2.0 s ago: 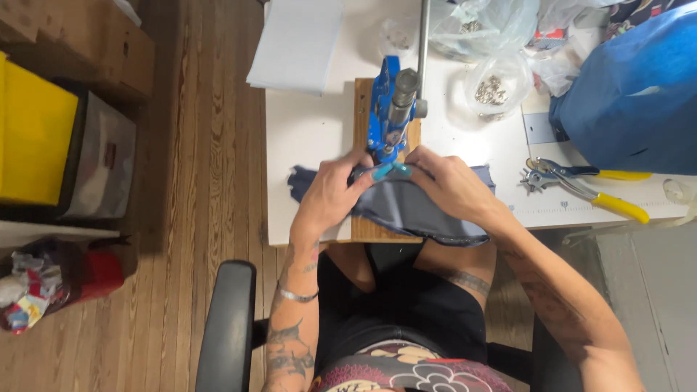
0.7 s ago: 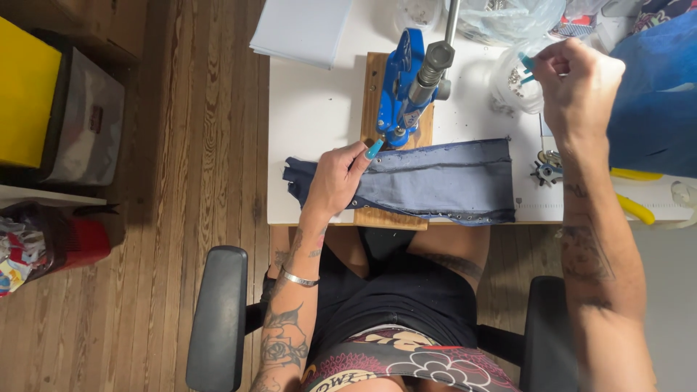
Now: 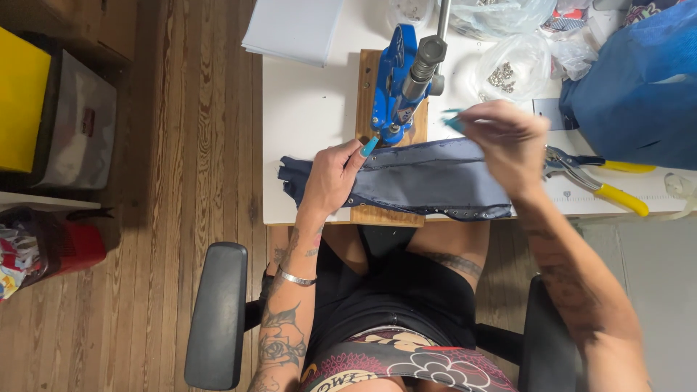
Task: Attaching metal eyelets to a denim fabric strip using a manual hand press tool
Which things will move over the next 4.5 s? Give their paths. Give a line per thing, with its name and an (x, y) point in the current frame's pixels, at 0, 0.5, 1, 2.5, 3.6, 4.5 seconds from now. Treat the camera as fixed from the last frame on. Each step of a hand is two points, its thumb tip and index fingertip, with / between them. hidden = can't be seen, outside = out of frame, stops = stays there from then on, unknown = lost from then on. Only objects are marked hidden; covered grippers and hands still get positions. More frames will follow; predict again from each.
denim fabric strip: (405, 180) (398, 181) (397, 181) (405, 190) (402, 163) (401, 162)
small metal eyelet: (444, 117) (393, 129) (383, 128) hidden hidden hidden
left hand: (366, 149)/(356, 170) (364, 149)/(356, 169) (365, 148)/(356, 170) (382, 179)/(384, 165) (380, 126)/(376, 135) (410, 132)/(403, 118)
right hand: (455, 123)/(457, 113) (407, 131)/(415, 118) (396, 137)/(404, 123) (410, 163)/(414, 154) (412, 125)/(419, 129) (411, 130)/(420, 128)

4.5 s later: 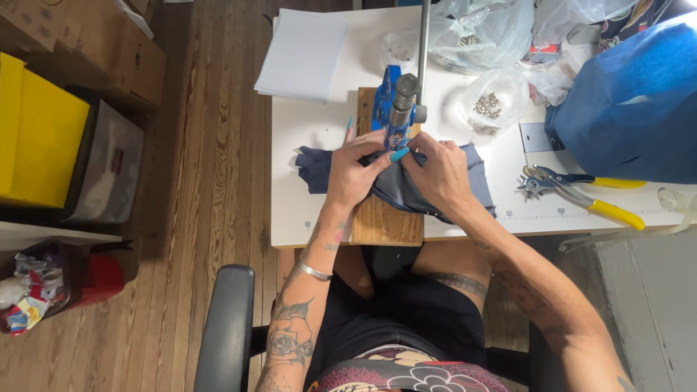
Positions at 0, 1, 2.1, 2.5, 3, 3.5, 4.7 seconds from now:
denim fabric strip: (396, 183) (407, 172) (407, 174) (403, 174) (394, 174) stops
right hand: (405, 154)/(412, 152) (423, 93)/(435, 105) (427, 116)/(427, 118) (427, 134)/(426, 134) (392, 144)/(398, 146) (389, 148)/(396, 151) (390, 151)/(397, 154)

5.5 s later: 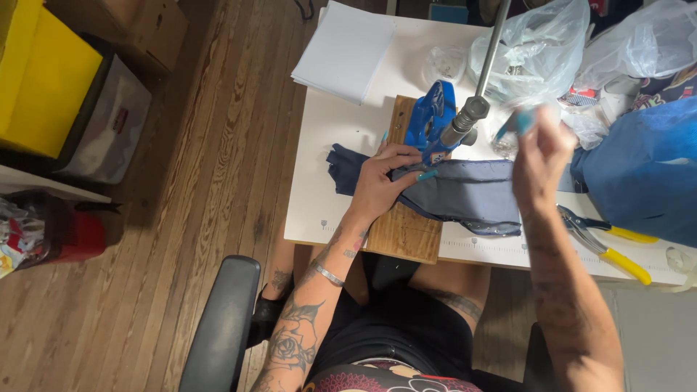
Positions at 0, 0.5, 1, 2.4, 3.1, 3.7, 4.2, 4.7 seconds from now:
denim fabric strip: (433, 191) (429, 195) (429, 195) (433, 193) (431, 195) (418, 199) (424, 215) (428, 222)
metal lever of the blue hand press: (493, 49) (501, 80) (511, 125) (501, 76) (484, 76) stops
left hand: (421, 170)/(424, 155) (417, 177)/(418, 167) (419, 176)/(421, 166) (420, 177)/(418, 166) (399, 146)/(407, 136) (413, 163)/(407, 174) (397, 182)/(391, 187) (415, 197)/(399, 203)

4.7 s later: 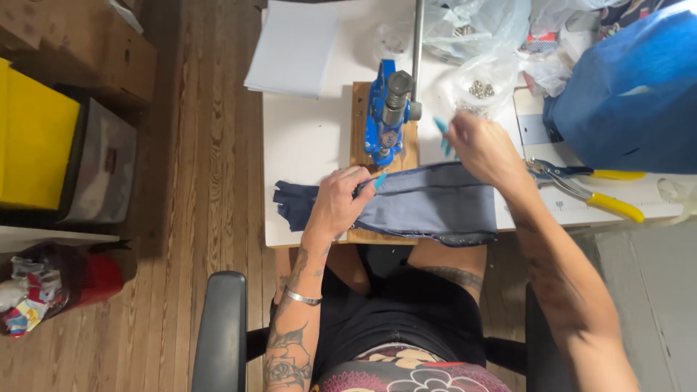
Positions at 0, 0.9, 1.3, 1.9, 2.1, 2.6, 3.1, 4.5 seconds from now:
small metal eyelet: hidden hidden hidden hidden (467, 93) (469, 82) (391, 153) hidden
right hand: (441, 132)/(452, 139) (508, 68)/(506, 66) (474, 107)/(486, 98) (481, 95)/(474, 85) (483, 101)/(478, 90) (474, 87)/(477, 80) (409, 155)/(400, 150) (393, 160)/(389, 144)

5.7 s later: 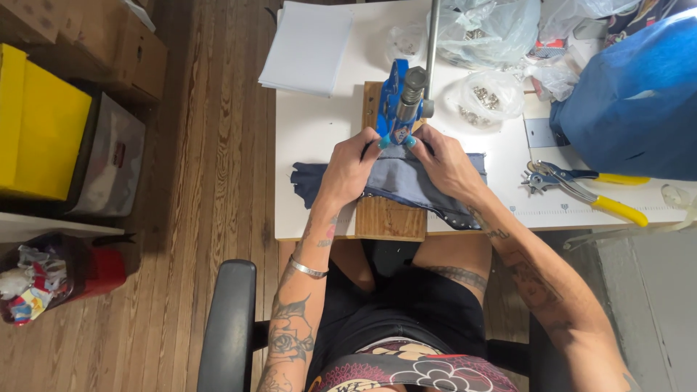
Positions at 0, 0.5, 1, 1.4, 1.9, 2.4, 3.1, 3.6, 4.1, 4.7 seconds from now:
denim fabric strip: (394, 180) (393, 176) (396, 181) (397, 181) (412, 170) (403, 176) (401, 184) stops
left hand: (382, 138)/(374, 158) (385, 145)/(382, 152) (378, 146)/(395, 136) (407, 150)/(403, 143) (405, 153)/(396, 141) (405, 156)/(398, 145) stops
right hand: (411, 138)/(416, 149) (406, 146)/(411, 153) (407, 143)/(411, 150) (410, 146)/(418, 152) (440, 124)/(444, 116) (436, 124)/(436, 112) (400, 152)/(412, 152) (400, 155)/(402, 153) (400, 152)/(402, 153) (399, 149)/(408, 153)

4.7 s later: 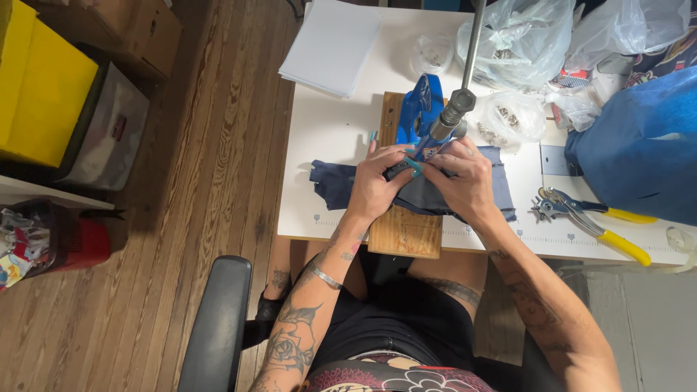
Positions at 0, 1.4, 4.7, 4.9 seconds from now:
denim fabric strip: (416, 193) (416, 193) (421, 182) (423, 177)
metal lever of the blue hand press: (474, 46) (474, 46) (531, 50) (489, 34)
right hand: (418, 160)/(426, 165) (421, 161)/(428, 160) (613, 32)/(586, 80) outside

